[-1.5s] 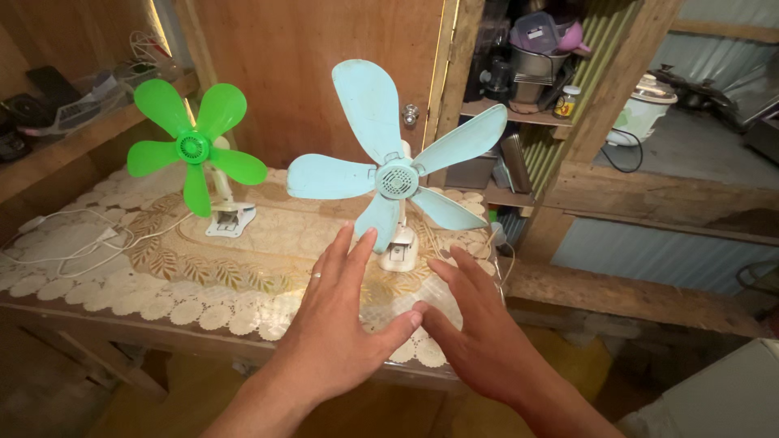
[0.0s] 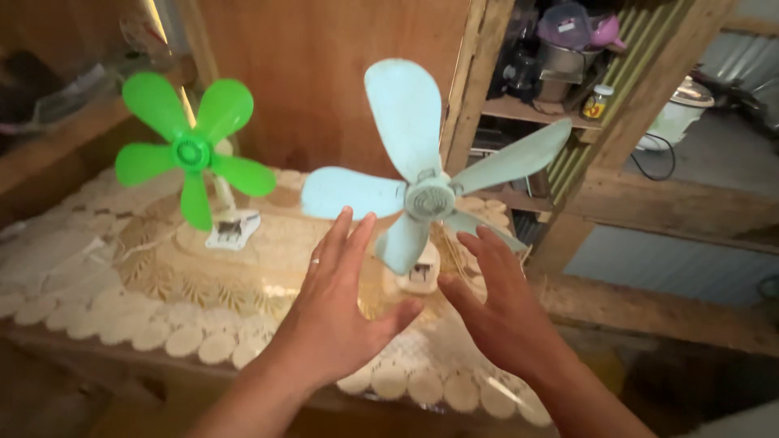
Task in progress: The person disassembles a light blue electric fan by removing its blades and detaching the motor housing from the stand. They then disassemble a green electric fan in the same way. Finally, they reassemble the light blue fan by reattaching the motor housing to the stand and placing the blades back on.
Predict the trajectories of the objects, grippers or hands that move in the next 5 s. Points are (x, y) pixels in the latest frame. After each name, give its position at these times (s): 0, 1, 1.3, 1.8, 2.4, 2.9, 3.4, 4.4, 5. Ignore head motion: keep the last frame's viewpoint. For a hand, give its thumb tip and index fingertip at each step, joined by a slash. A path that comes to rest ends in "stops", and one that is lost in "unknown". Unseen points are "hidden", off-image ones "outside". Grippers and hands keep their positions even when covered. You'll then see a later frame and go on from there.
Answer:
white and light blue clip fan body: (425, 223) (425, 223) (425, 223) (425, 223) (409, 210) (387, 215) (383, 219) (378, 201) (347, 186)
light blue fan blade: (484, 229) (484, 229) (484, 229) (484, 229) (458, 237) (434, 245) (423, 249) (422, 235) (419, 237)
light blue fan blade: (516, 157) (516, 157) (516, 157) (516, 157) (483, 134) (477, 150) (467, 165) (461, 164) (422, 130)
light blue fan blade: (407, 118) (407, 118) (407, 118) (407, 118) (369, 97) (418, 92) (408, 104) (396, 116) (360, 105)
light blue fan blade: (351, 193) (351, 193) (351, 193) (351, 193) (339, 178) (344, 125) (336, 139) (314, 150) (288, 147)
light blue fan blade: (403, 243) (403, 243) (403, 243) (403, 243) (391, 234) (366, 195) (329, 229) (308, 244) (278, 228)
left hand: (418, 309)/(367, 215) (401, 363)/(355, 247) (414, 350)/(368, 244) (438, 272)/(388, 200) (413, 236)/(382, 189) (383, 188)/(358, 147) (373, 224)/(370, 210) (401, 193)/(391, 177) (373, 170)/(370, 181)
right hand: (447, 281)/(463, 237) (433, 342)/(460, 284) (458, 316)/(484, 268) (463, 235)/(476, 206) (431, 198)/(431, 202) (420, 177)/(411, 195) (407, 186)/(398, 202) (394, 189)/(401, 200) (425, 199)/(419, 205)

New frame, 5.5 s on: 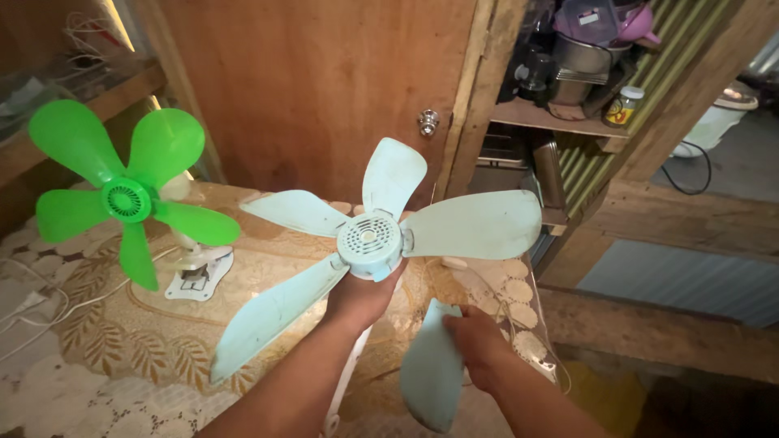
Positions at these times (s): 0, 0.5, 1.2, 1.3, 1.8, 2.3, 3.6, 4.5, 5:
white and light blue clip fan body: (370, 258) (385, 256) (384, 243) (383, 236) (401, 238) (403, 275) (332, 318) (329, 299) (330, 294)
light blue fan blade: (432, 367) (449, 349) (436, 345) (381, 386) stops
light blue fan blade: (476, 225) (486, 238) (506, 237) (507, 230) (538, 304) (574, 276) (353, 298) (359, 299) (417, 341)
light blue fan blade: (392, 178) (411, 182) (426, 142) (425, 129) (484, 126) (453, 95) (393, 174) (386, 168) (339, 152)
light blue fan blade: (296, 212) (314, 206) (308, 171) (301, 162) (345, 144) (293, 127) (219, 168) (231, 179) (208, 203)
light blue fan blade: (273, 316) (287, 307) (282, 294) (281, 290) (292, 262) (299, 248) (213, 286) (237, 289) (227, 310)
left hand: (408, 252)/(393, 226) (413, 259)/(400, 235) (413, 245)/(407, 221) (412, 237)/(408, 209) (435, 244)/(429, 208) (420, 240)/(408, 202) (361, 258)/(261, 188) (367, 266)/(282, 196) (346, 241)/(288, 199)
right hand: (446, 317)/(440, 312) (458, 299)/(453, 293) (446, 291)/(442, 279) (431, 299)/(445, 284) (447, 229)/(473, 188) (428, 231)/(426, 218) (362, 288)/(375, 290) (375, 285)/(393, 301) (394, 318)/(403, 315)

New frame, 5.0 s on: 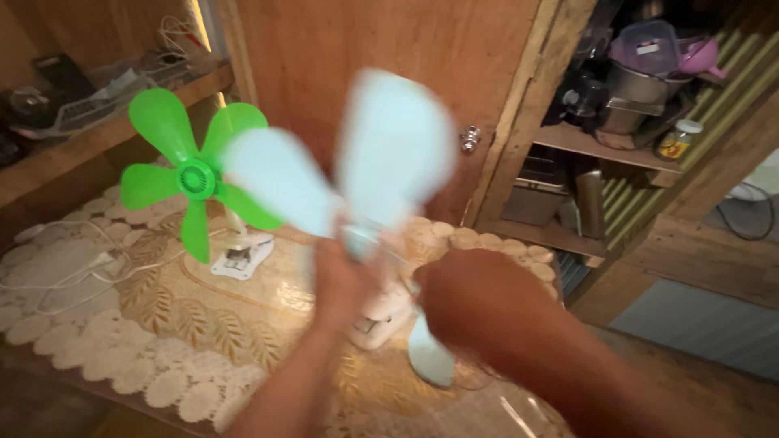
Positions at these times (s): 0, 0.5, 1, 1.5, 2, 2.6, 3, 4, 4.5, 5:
white and light blue clip fan body: (375, 268) (359, 251) (352, 257) (348, 254) (356, 242) (356, 255) (356, 250) (340, 264) (353, 259) (361, 304)
light blue fan blade: (447, 321) (470, 355) (373, 384) stops
light blue fan blade: (396, 146) (334, 138) (339, 149) (330, 137) (433, 105) (446, 294) (427, 328) (395, 331) stops
light blue fan blade: (280, 179) (245, 196) (244, 195) (254, 191) (243, 194) (252, 183) (258, 225) (361, 165) (374, 163) (374, 191)
light blue fan blade: (292, 268) (284, 283) (281, 279) (283, 274) (285, 268) (272, 263) (268, 237) (256, 169) (294, 157) (310, 145)
left hand: (386, 231)/(338, 188) (381, 240)/(305, 196) (369, 245)/(309, 203) (367, 241)/(325, 206) (362, 241)/(298, 197) (363, 251)/(265, 223) (330, 226)/(320, 251) (363, 258)/(305, 210) (378, 257)/(318, 193) (368, 268)/(323, 187)
right hand: (425, 304)/(432, 304) (437, 303)/(436, 283) (391, 248)/(392, 232) (335, 198)/(330, 187) (412, 169)/(406, 175) (441, 318)/(440, 334) (439, 326)/(449, 321) (342, 225)/(352, 230) (347, 230)/(355, 220) (345, 241)/(344, 238)

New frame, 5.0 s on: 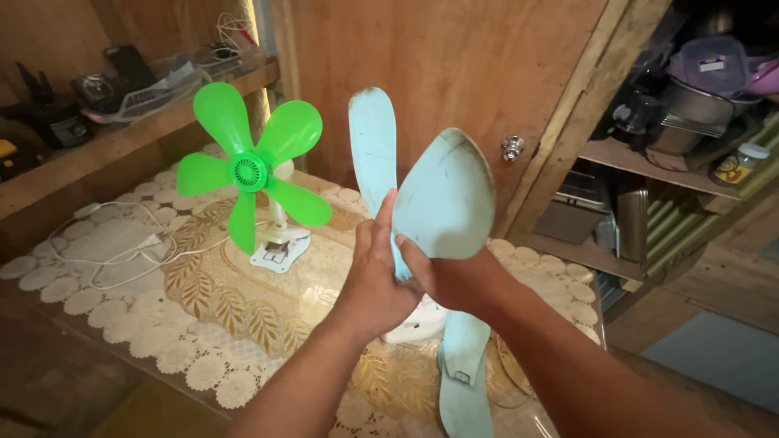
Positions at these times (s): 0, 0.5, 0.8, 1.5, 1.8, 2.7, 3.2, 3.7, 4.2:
white and light blue clip fan body: (411, 310) (418, 304) (421, 307) (421, 259) (414, 258) (413, 285) (413, 301) (418, 261) (426, 259)
light blue fan blade: (443, 198) (427, 168) (435, 188) (556, 138) (504, 261) (448, 339) (448, 339) (448, 339) hidden
light blue fan blade: (374, 146) (363, 155) (381, 145) (355, 158) (339, 183) (366, 140) (353, 76) (526, 206) (475, 339)
left hand: (419, 274)/(383, 189) (437, 253)/(365, 196) (423, 243)/(379, 184) (421, 245)/(351, 196) (397, 220)/(365, 215) (422, 247)/(376, 205) (429, 258)/(379, 216) (391, 252)/(365, 205) (389, 247)/(365, 203)
right hand: (403, 245)/(400, 242) (399, 235)/(398, 213) (400, 240)/(397, 227) (456, 184)/(452, 193) (452, 296)/(446, 304) (362, 213)/(375, 203) (347, 154)/(356, 158) (487, 231)/(475, 265) (466, 364)/(474, 386)

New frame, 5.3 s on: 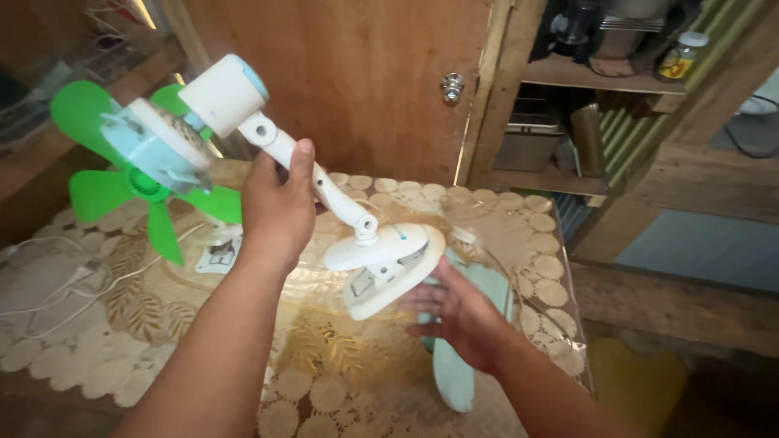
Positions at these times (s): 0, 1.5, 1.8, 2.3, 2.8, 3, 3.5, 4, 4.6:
white and light blue clip fan body: (310, 176) (314, 208) (326, 189) (358, 220) (371, 249) (360, 281) (391, 235) (321, 193) (297, 220)
stack of light blue fan blades: (475, 322) (475, 322) (475, 322) (475, 322) (475, 322) (475, 322) (475, 322) (475, 322) (440, 319)
left hand: (305, 143)/(308, 165) (261, 148)/(285, 165) (364, 232)/(358, 224) (281, 214)/(298, 249) (299, 288)/(290, 273) (318, 267)/(302, 232) (381, 273)/(382, 266) (343, 185)/(343, 189) (316, 206)/(326, 233)
right hand: (443, 259)/(411, 271) (426, 251)/(400, 249) (467, 223)/(438, 219) (496, 204)/(466, 199) (493, 206)/(465, 196) (456, 223)/(439, 203) (493, 209)/(464, 198) (480, 230)/(472, 229) (407, 314)/(457, 272)

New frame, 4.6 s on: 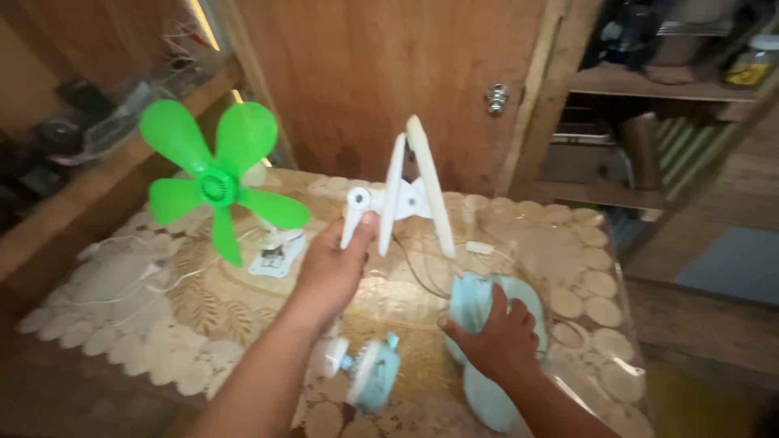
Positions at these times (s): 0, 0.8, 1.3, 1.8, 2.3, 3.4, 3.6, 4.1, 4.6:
white and light blue clip fan body: (353, 229) (351, 240) (340, 248) (394, 262) (478, 309) (478, 313) (475, 308) (502, 228) (528, 203)
stack of light blue fan blades: (493, 335) (513, 279) (571, 342) (542, 329) (560, 361) (541, 346) stops
left hand: (373, 216)/(379, 242) (365, 230)/(373, 252) (354, 223)/(353, 242) (402, 221)/(387, 228) (491, 290)/(469, 280) (490, 270)/(471, 286) (472, 251)/(472, 276) (462, 238)/(453, 204) (441, 221)/(461, 239)
right hand: (450, 327)/(502, 288) (519, 281)/(524, 268) (582, 342)/(579, 340) (548, 324)/(538, 316) (565, 359)/(580, 348) (480, 325)/(489, 303) (480, 306)/(490, 285) (579, 213)/(513, 210) (627, 190)/(576, 200)

